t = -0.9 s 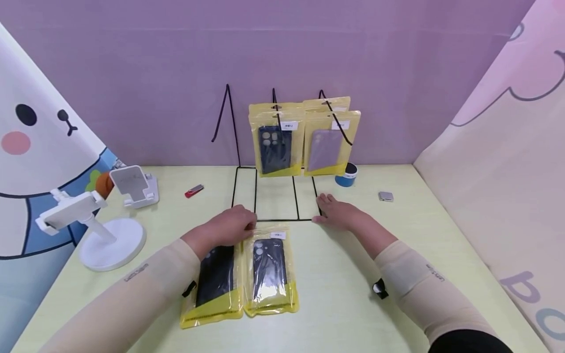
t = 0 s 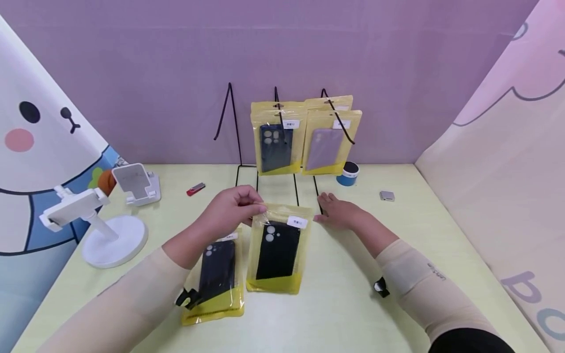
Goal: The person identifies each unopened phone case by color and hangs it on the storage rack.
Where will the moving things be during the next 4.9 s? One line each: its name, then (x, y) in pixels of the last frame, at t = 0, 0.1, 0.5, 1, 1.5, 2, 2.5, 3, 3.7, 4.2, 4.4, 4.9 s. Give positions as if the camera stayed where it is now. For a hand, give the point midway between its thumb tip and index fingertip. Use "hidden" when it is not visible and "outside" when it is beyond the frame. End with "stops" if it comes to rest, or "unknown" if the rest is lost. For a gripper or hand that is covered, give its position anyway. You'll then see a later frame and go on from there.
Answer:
black phone case in yellow pouch: (278, 249) (278, 241) (253, 204) (225, 182) (225, 176) (226, 162) (227, 146) (231, 136) (230, 131) stops
left hand: (262, 208) (257, 203) (221, 169) (191, 147) (193, 144) (196, 130) (200, 118) (204, 108) (197, 95) (189, 127) (200, 162) (209, 223)

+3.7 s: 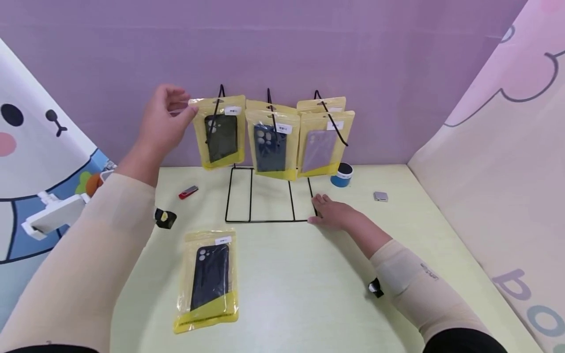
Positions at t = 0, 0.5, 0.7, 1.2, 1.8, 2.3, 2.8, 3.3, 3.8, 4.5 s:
black phone case in yellow pouch: (209, 278) (209, 278) (209, 278) (209, 278) (209, 278) (212, 273) (216, 239) (211, 199) (218, 179) (224, 165)
left hand: (189, 96) (180, 130) (191, 165) (202, 227) (196, 238) (199, 227) (197, 201) (185, 160) (190, 142) (196, 134)

